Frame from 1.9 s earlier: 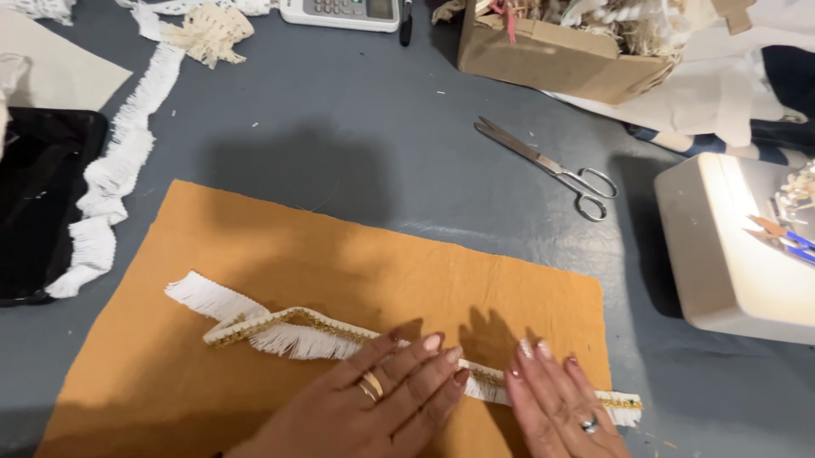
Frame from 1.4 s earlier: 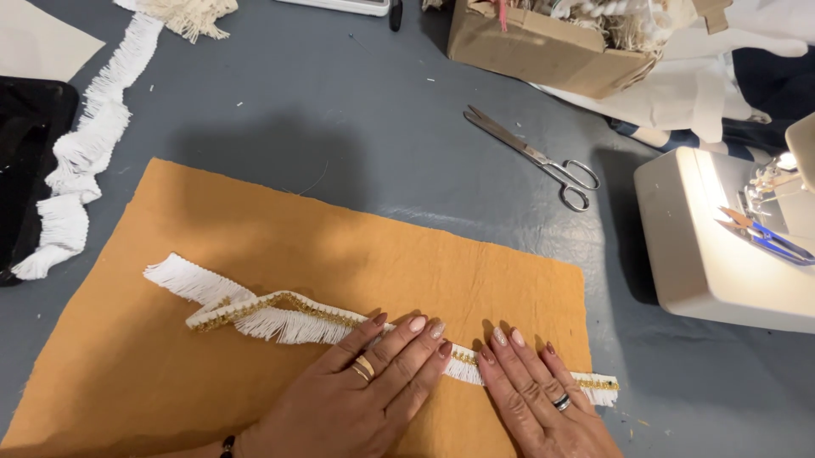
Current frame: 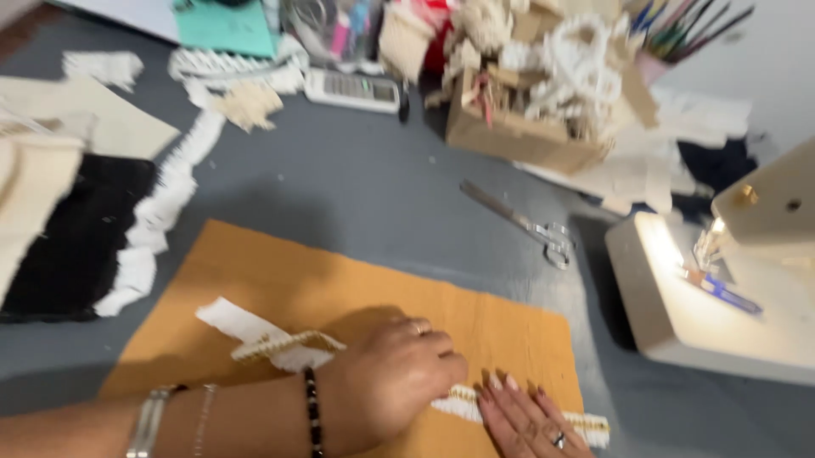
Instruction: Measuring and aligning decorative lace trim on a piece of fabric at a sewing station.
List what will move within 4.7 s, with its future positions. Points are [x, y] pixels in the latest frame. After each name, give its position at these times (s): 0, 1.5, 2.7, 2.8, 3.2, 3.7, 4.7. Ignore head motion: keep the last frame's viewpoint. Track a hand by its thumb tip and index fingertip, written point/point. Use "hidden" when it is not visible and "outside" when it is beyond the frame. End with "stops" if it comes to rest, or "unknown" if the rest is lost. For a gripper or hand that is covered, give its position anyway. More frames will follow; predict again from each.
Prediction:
white fringe trim strip: [312, 361] [304, 364] [459, 416] [458, 416] [451, 416] [455, 416] [459, 414]
gold and white braided trim: [331, 342] [322, 347] [465, 403] [466, 402] [452, 400] [459, 400] [470, 401]
green-headed sewing pin: hidden hidden [528, 410] [521, 395] [494, 399] [503, 400] [494, 405]
left hand: [445, 383]/[437, 387] [448, 389]/[439, 381] [464, 384]/[441, 387] [460, 386]/[443, 392] [435, 397]/[439, 388] [446, 398]/[435, 399] [453, 388]/[445, 405]
right hand: [512, 430]/[484, 390] [368, 141]/[379, 147] [552, 397]/[540, 390] [533, 401]/[532, 400] [508, 395]/[513, 400] [517, 401]/[524, 406] [508, 410]/[516, 417]

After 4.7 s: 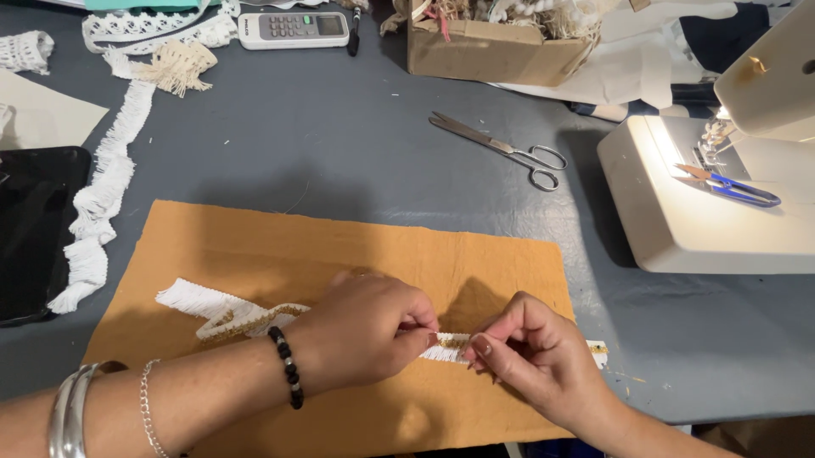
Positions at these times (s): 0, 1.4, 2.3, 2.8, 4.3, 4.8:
white fringe trim strip: [433, 354] [433, 357] [427, 351] [430, 357] [348, 372] [340, 371]
gold and white braided trim: [443, 340] [446, 348] [440, 340] [427, 345] [349, 360] [341, 358]
left hand: [424, 329]/[419, 347] [433, 333]/[447, 347] [422, 329]/[413, 348] [415, 358]/[391, 354] [316, 355]/[315, 368] [313, 350]/[297, 358]
right hand: [481, 343]/[492, 349] [476, 351]/[478, 350] [586, 347]/[581, 337] [594, 351]/[586, 337] [472, 396]/[429, 358] [454, 399]/[416, 355]

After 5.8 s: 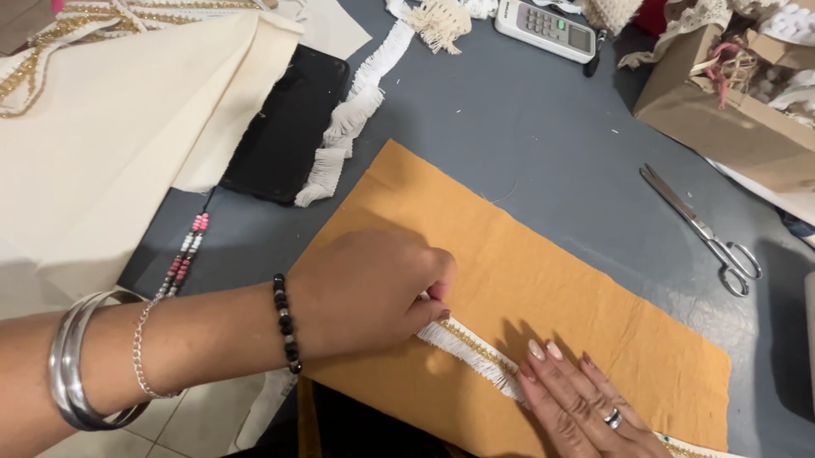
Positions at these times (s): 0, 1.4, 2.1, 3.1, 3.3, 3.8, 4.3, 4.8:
white fringe trim strip: [490, 370] [425, 346] [513, 406] [545, 428] [532, 420] [552, 433] [533, 425] [509, 413]
gold and white braided trim: [494, 356] [425, 329] [514, 389] [546, 410] [530, 400] [546, 412] [531, 402] [497, 385]
left hand: [429, 303]/[425, 308] [391, 302]/[372, 306] [438, 412]/[451, 329] outside/[484, 366] outside/[476, 365] [458, 455]/[497, 417] [478, 453]/[506, 416] outside/[500, 432]
right hand: [552, 421]/[527, 375] [479, 386]/[435, 336] [525, 436]/[507, 333] outside/[561, 395] outside/[540, 395] [566, 413]/[540, 381] [551, 414]/[521, 375] outside/[505, 371]

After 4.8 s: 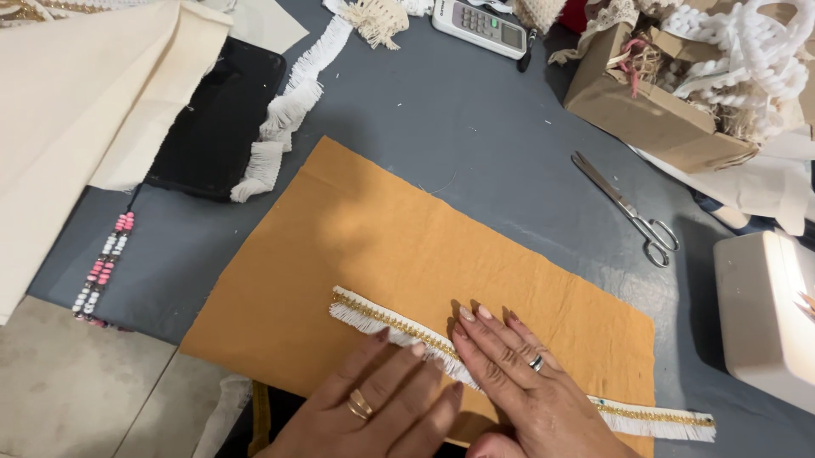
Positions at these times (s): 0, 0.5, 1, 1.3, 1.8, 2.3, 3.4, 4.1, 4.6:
white fringe trim strip: [463, 377] [458, 374] [452, 372] [478, 380] [538, 406] [527, 400] [501, 392] [471, 377] [471, 381]
gold and white braided trim: [451, 352] [444, 344] [443, 346] [459, 349] [490, 366] [510, 377] [496, 376] [471, 363] [471, 363]
left hand: [441, 417]/[452, 390] [392, 396]/[409, 355] [368, 311]/[352, 307] [351, 288]/[333, 297] [482, 352]/[461, 359] [375, 314]/[354, 308] [433, 348]/[432, 348] [379, 329]/[386, 332] [376, 307]/[362, 306]
right hand: [465, 454]/[458, 339] [467, 457]/[458, 339] [458, 452]/[455, 341] [461, 424]/[470, 338] [486, 356]/[470, 355] [519, 333]/[509, 331] [522, 450]/[514, 369] [523, 403]/[491, 365] [522, 415]/[488, 369]

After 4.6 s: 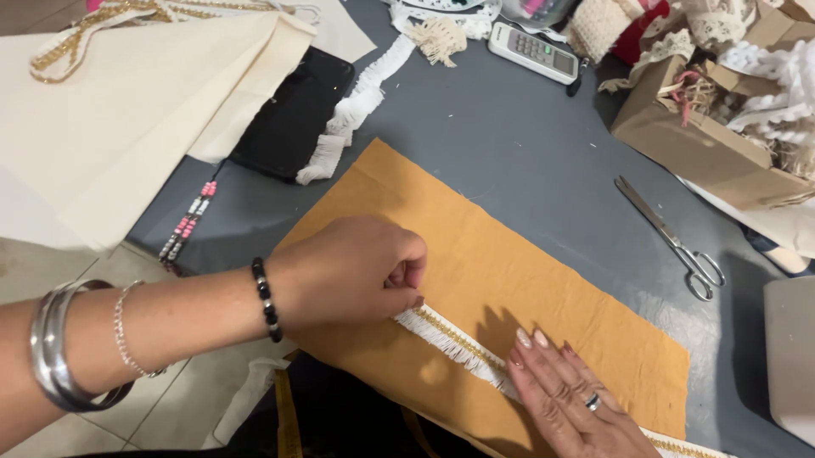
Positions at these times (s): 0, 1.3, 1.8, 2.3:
white fringe trim strip: [497, 380] [428, 337] [428, 337] [465, 358]
gold and white braided trim: [498, 364] [434, 324] [433, 322] [461, 338]
left hand: [414, 296]/[401, 293] [384, 280]/[381, 267] [382, 277]/[379, 258] [435, 433]/[441, 312]
right hand: [545, 421]/[515, 368] [478, 384]/[446, 337] [471, 395]/[444, 337] [500, 365]/[473, 321]

